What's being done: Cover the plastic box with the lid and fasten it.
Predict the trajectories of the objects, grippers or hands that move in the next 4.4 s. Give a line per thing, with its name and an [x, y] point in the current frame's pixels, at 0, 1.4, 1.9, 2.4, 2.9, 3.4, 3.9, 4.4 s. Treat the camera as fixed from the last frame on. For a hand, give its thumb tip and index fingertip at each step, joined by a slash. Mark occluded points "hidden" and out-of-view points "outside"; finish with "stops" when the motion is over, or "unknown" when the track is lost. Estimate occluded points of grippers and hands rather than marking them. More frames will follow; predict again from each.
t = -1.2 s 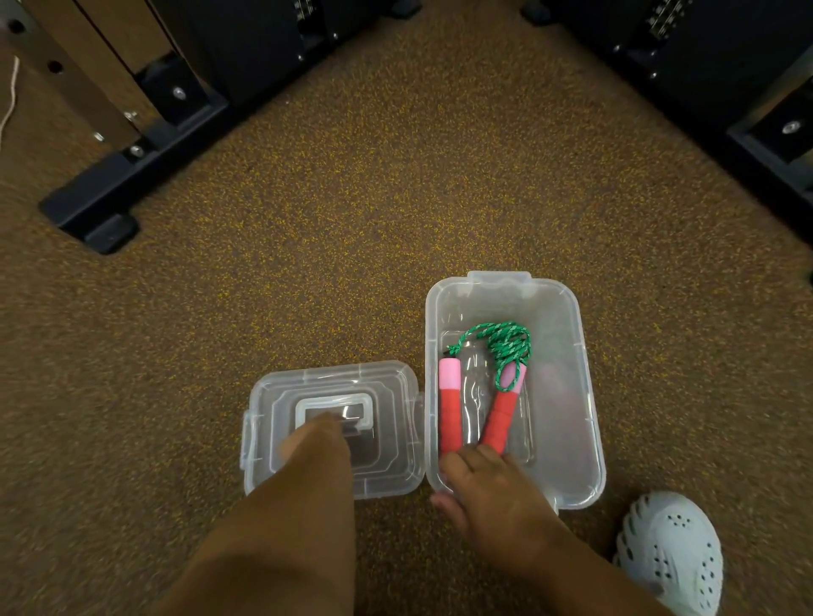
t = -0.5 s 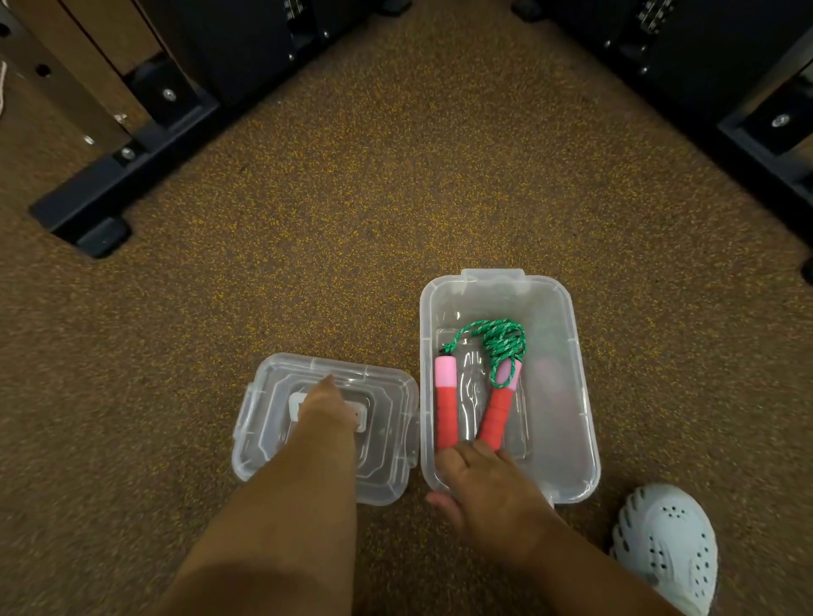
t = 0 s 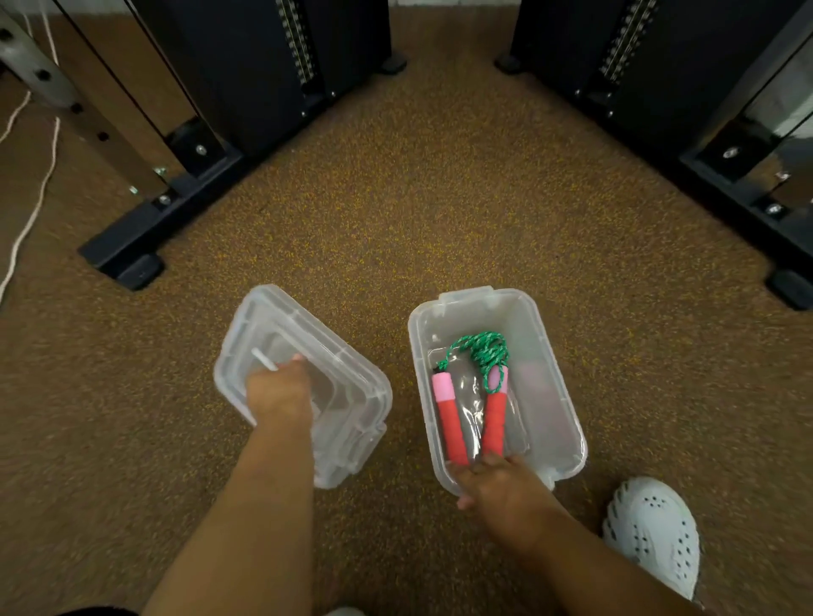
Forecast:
clear plastic lid with white handle: [302, 384] [482, 416] [472, 406] [466, 368] [461, 378] stops
clear plastic box: [495, 389] [474, 425] [470, 417] [465, 376] [460, 385] stops
green jump rope with red and pink handles: [473, 394] [466, 443] [465, 429] [458, 386] [455, 396] stops
left hand: [298, 360]/[290, 369] [472, 366]/[442, 374] [381, 364]/[365, 370] [391, 399]/[377, 406] [391, 409]/[385, 412] [389, 410]/[366, 385] [383, 405]/[354, 387] [383, 410]/[351, 391]
right hand: [462, 511]/[449, 477] [561, 432]/[590, 430] [556, 408]/[569, 418] [550, 408]/[552, 397] [542, 423]/[567, 401] [536, 410]/[538, 405] [535, 411]/[555, 395] [545, 408]/[557, 388]

